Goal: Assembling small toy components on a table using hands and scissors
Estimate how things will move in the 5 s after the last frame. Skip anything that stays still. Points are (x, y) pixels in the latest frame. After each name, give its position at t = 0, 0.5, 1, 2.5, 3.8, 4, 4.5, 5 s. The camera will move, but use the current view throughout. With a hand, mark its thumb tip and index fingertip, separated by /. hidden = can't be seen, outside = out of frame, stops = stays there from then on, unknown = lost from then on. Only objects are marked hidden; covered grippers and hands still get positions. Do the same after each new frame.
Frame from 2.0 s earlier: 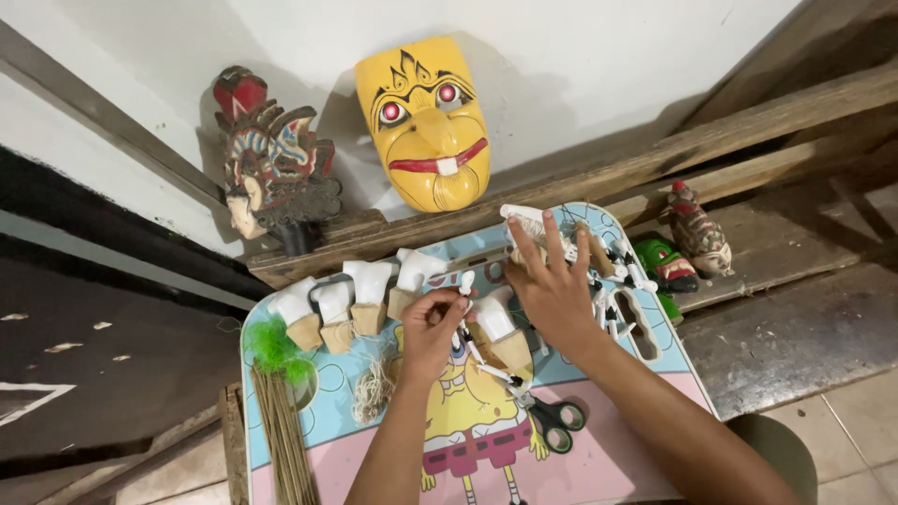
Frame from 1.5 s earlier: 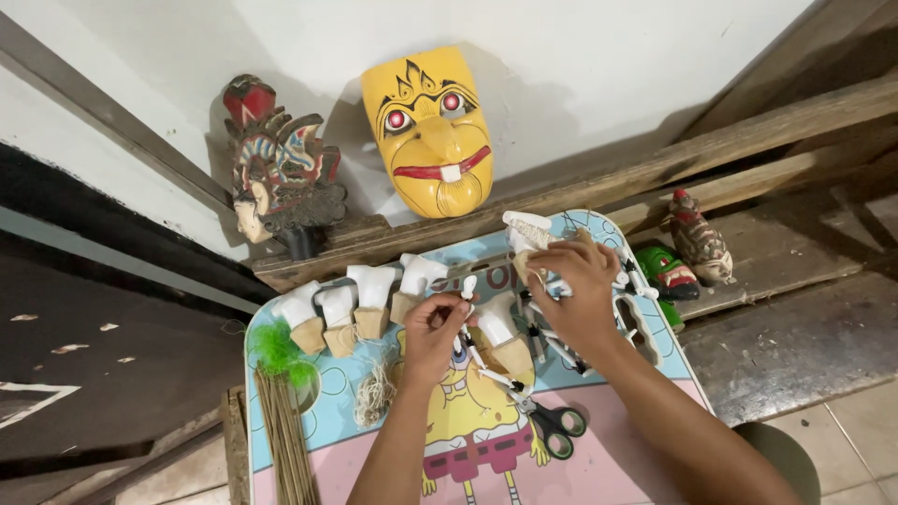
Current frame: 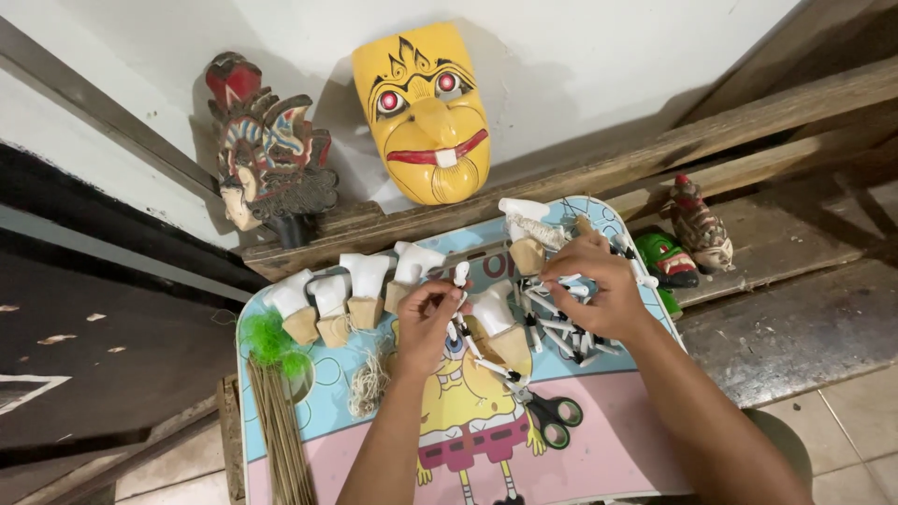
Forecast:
right hand: (546, 279)/(542, 283) (553, 284)/(554, 281) (547, 296)/(548, 292) (549, 289)/(551, 281) (542, 288)/(540, 284) (540, 295)/(533, 293) (536, 313)/(515, 292) (531, 332)/(511, 327)

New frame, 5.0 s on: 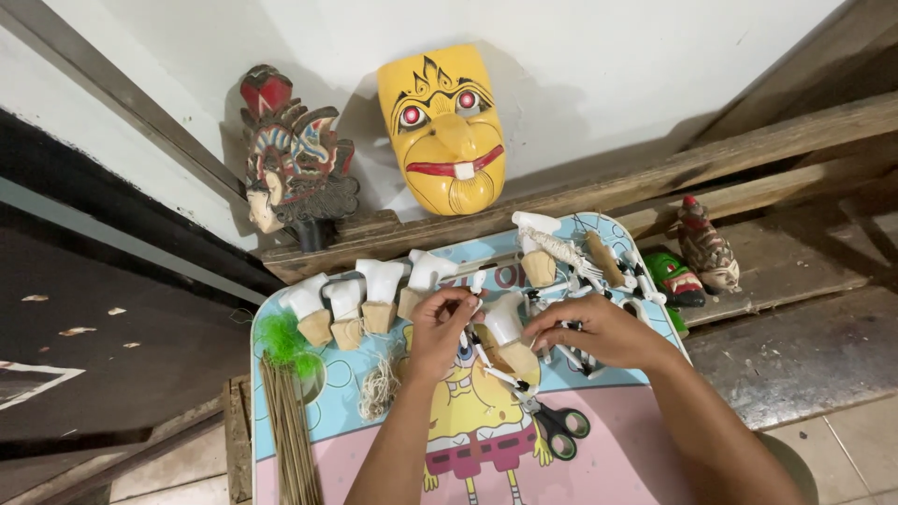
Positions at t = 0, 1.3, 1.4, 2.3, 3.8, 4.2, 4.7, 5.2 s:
white and black jointed puppet arm: (471, 306) (472, 303) (473, 303) (469, 305) (466, 303) (466, 303) (461, 299) (489, 315)
left hand: (475, 299)/(475, 301) (474, 298)/(473, 299) (474, 298)/(475, 300) (468, 298)/(470, 302) (462, 297)/(464, 302) (462, 295)/(465, 300) (458, 293)/(462, 299) (488, 312)/(491, 318)
right hand: (542, 340)/(522, 334) (642, 243)/(637, 244) (670, 235)/(665, 231) (639, 237)/(631, 232) (566, 261)/(568, 254) (582, 253)/(579, 248) (573, 260)/(574, 254) (528, 319)/(519, 295)

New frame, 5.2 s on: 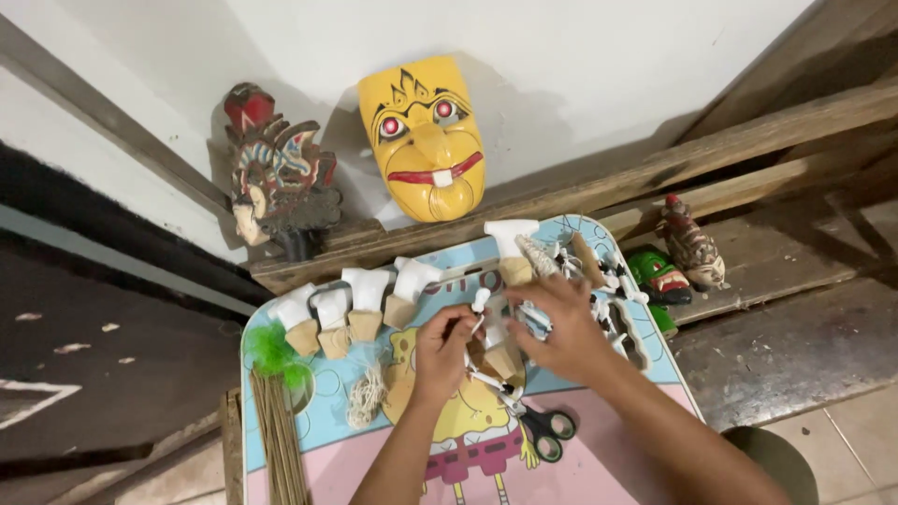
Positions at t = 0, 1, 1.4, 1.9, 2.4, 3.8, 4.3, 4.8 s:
left hand: (474, 316)/(476, 322) (473, 316)/(477, 324) (473, 314)/(476, 322) (470, 319)/(479, 320) (483, 322)/(480, 322) (448, 320)/(451, 326) (456, 321)/(458, 327) (448, 315)/(451, 318)
right hand: (510, 321)/(500, 297) (478, 334)/(482, 317) (488, 329)/(485, 309) (491, 326)/(485, 309) (488, 329)/(484, 316) (514, 311)/(506, 281) (514, 301)/(505, 281) (521, 296)/(518, 277)

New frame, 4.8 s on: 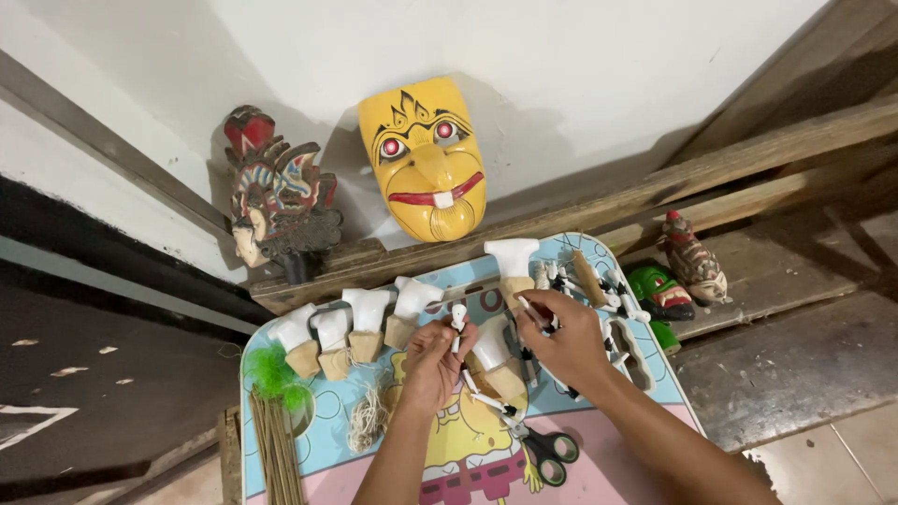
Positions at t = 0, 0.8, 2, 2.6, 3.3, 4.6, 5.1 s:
white and black jointed puppet arm: (457, 334) (450, 375) (472, 351) hidden hidden (462, 347) (462, 350)
left hand: (448, 332)/(451, 335) (464, 378)/(452, 376) (502, 338)/(492, 311) (483, 337)/(489, 331) (491, 328)/(470, 360) (472, 327)/(485, 330) (475, 330)/(487, 336)
right hand: (521, 314)/(518, 295) (527, 302)/(522, 292) (510, 333)/(493, 305) (507, 330)/(495, 303) (503, 333)/(499, 307) (544, 280)/(539, 268) (526, 321)/(510, 295)

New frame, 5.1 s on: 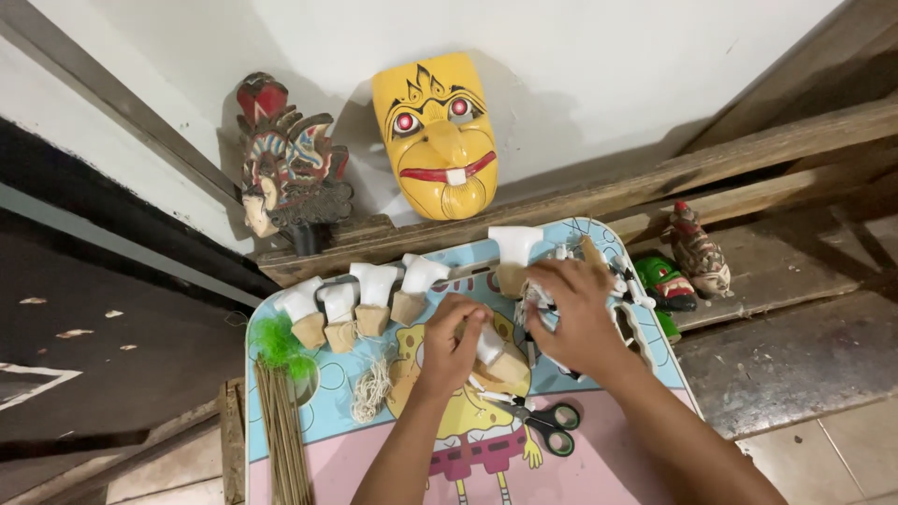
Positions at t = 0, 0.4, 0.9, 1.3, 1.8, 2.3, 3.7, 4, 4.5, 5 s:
white and black jointed puppet arm: (467, 327) (467, 329) (467, 332) (452, 357) stops
white and tan wooden puppet torso with arm: (497, 353) (497, 353) (497, 353) (497, 353) (497, 353) (499, 354) (484, 321) stops
left hand: (480, 308)/(492, 315) (482, 308)/(491, 320) (492, 312)/(495, 318) (444, 298)/(459, 290) (435, 310)/(448, 297) (502, 356)/(474, 319) (499, 338)/(454, 306) stops
right hand: (531, 302)/(517, 275) (516, 308)/(505, 304) (501, 315)/(495, 304) (521, 290)/(512, 289) (530, 287)/(522, 283) (529, 287)/(521, 282) (530, 296)/(524, 297) (530, 296)/(525, 296) (543, 286)/(532, 282) (529, 298)/(525, 291)

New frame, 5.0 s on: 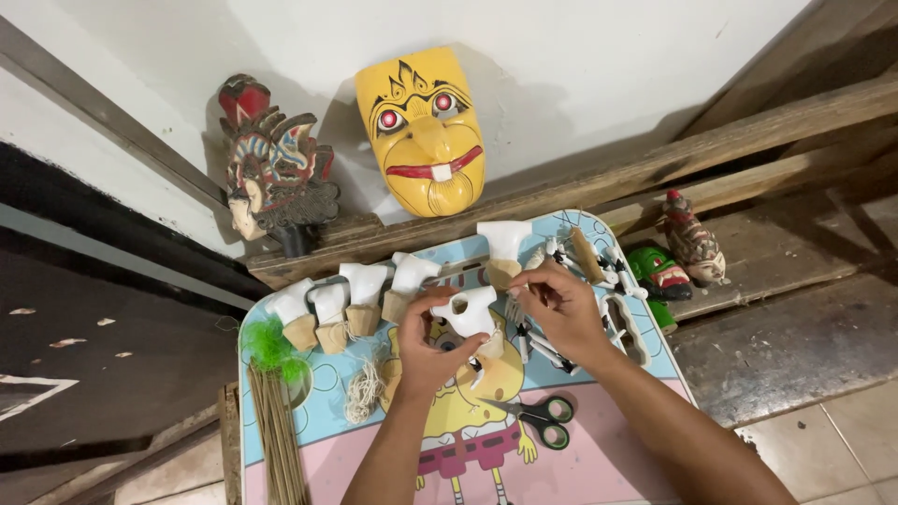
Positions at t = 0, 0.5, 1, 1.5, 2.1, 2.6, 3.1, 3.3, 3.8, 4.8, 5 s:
white and black jointed puppet arm: (441, 354) (441, 354) (441, 354) (441, 354) (441, 354) (441, 354) (441, 354) (425, 360) (389, 372) (404, 355) (417, 348)
left hand: (487, 335)/(446, 307) (489, 337)/(447, 307) (485, 336)/(442, 308) (484, 333)/(442, 306) (489, 328)/(462, 300) (480, 312)/(461, 288) (467, 313)/(473, 293) (446, 313)/(463, 307) (399, 340)/(385, 337) (414, 367)/(406, 357) (440, 351)/(432, 340)
right hand: (517, 292)/(513, 286) (516, 295)/(511, 291) (559, 270)/(551, 272) (588, 266)/(585, 264) (560, 269)/(557, 267) (554, 273)/(551, 270) (545, 277)/(540, 274) (541, 280)/(538, 278) (534, 287)/(530, 280) (523, 295)/(521, 285) (518, 298)/(516, 290)

